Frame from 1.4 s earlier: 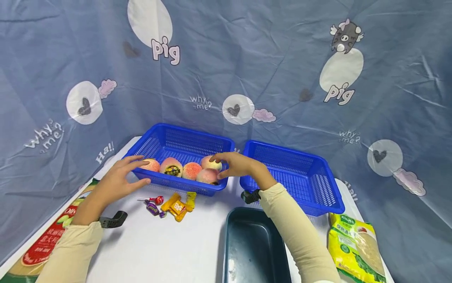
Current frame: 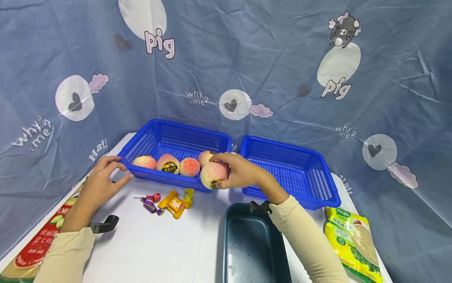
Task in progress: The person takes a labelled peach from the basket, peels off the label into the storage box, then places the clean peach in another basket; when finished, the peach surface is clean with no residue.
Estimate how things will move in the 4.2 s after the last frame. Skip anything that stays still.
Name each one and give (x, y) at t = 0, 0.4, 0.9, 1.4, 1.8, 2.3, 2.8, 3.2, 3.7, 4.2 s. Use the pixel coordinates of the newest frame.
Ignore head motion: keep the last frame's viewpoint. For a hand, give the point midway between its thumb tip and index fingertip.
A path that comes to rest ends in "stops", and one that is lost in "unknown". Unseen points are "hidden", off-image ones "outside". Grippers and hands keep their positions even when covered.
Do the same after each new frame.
pink and cream peach: (214, 175) (206, 229) (201, 226) stops
round black and gold label: (215, 184) (209, 237) (202, 226) (202, 221) (201, 221) (217, 214) (249, 232) (247, 236) stops
left hand: (124, 175) (158, 188) (190, 217) (197, 220) (202, 222) (201, 222) stops
right hand: (208, 176) (203, 225) (198, 220) (202, 216) (202, 216) (218, 209) (249, 225) (244, 229) (243, 227) (225, 207)

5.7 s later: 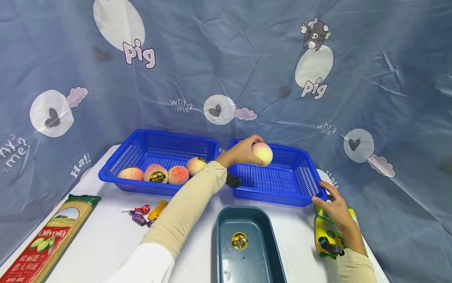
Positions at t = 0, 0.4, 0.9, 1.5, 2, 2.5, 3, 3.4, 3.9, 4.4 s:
pink and cream peach: (261, 154) (257, 172) (252, 178) (247, 176) stops
pink and cream peach: (196, 166) (196, 166) (196, 166) (196, 166) (196, 166) (197, 168) (196, 167) (197, 168) (196, 164) (194, 176)
round black and gold label: (202, 160) (202, 160) (202, 160) (202, 160) (202, 160) hidden hidden hidden (197, 157) (200, 171)
left hand: (259, 152) (254, 171) (253, 171) (198, 162) (124, 185) (120, 188) stops
right hand: (312, 188) (312, 189) (312, 189) (309, 182) (238, 152) (188, 156) (193, 165) (191, 167) (189, 164) (186, 178)

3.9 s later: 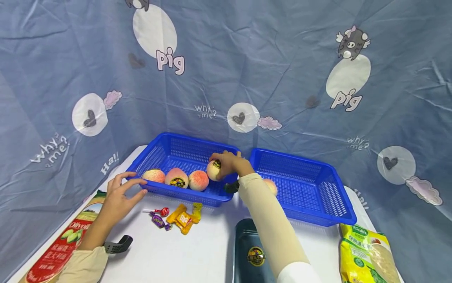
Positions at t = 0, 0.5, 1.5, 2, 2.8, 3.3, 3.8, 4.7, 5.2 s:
pink and cream peach: (216, 170) (213, 184) (211, 239) (214, 241) (214, 240) (215, 238) (215, 239) (251, 207) (294, 178)
round black and gold label: (217, 164) (220, 179) (213, 233) (217, 237) (215, 237) (254, 230) (272, 252) (267, 252) (267, 252)
left hand: (141, 188) (142, 189) (151, 194) (211, 239) (211, 240) (211, 239) (211, 239) (243, 205) (286, 175)
right hand: (209, 169) (205, 184) (204, 238) (215, 231) (217, 231) (254, 226) (270, 245) (334, 202) (337, 206)

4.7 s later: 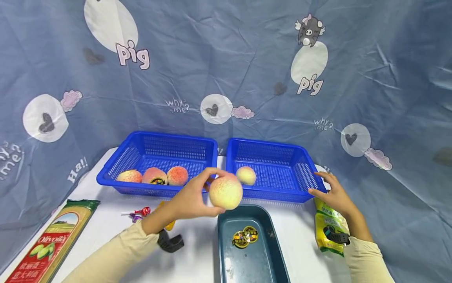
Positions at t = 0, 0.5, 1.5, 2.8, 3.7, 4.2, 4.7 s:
pink and cream peach: (226, 192) (267, 162) (285, 165) stops
red-speckled cream peach: (177, 176) (177, 176) (177, 176) (177, 176) (178, 177) (183, 168) (203, 221)
left hand: (221, 193) (262, 161) (264, 158) (129, 186) (109, 186) stops
right hand: (306, 181) (310, 184) (310, 184) (197, 146) (172, 177) (179, 168) (199, 223)

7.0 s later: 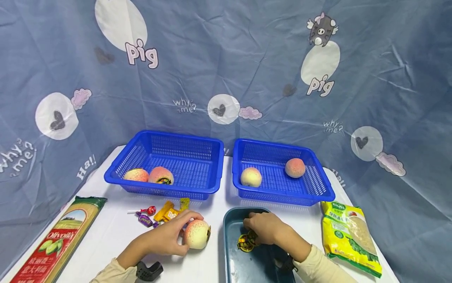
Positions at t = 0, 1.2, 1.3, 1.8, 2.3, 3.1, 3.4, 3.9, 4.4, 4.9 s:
round black and gold label: (252, 237) (218, 230) (212, 228) (207, 227) (205, 227) (206, 225) (208, 227) (220, 212) (241, 219) (250, 249)
right hand: (249, 239) (215, 226) (208, 224) (201, 224) (201, 222) (199, 224) (203, 222) (215, 209) (235, 218) (239, 234)

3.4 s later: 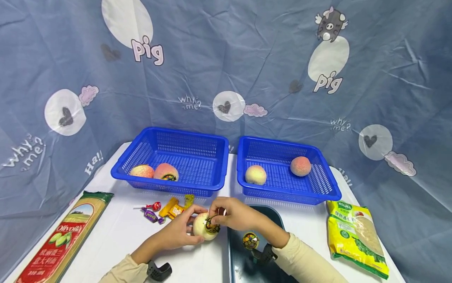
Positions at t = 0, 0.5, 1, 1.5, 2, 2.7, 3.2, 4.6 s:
red-speckled cream peach: (206, 226) (206, 226) (206, 226) (206, 226) (206, 221) (206, 227) (206, 228) (284, 171)
round black and gold label: (212, 224) (224, 210) (245, 217) (254, 247) stops
round black and gold label: hidden (212, 225) (212, 225) (212, 225) (210, 218) (209, 224) (218, 232) (255, 253)
left hand: (202, 225) (202, 226) (202, 226) (202, 225) (202, 220) (201, 228) (201, 230) (280, 171)
right hand: (207, 220) (219, 206) (239, 216) (243, 232) (241, 220) (209, 221) (218, 226) (322, 185)

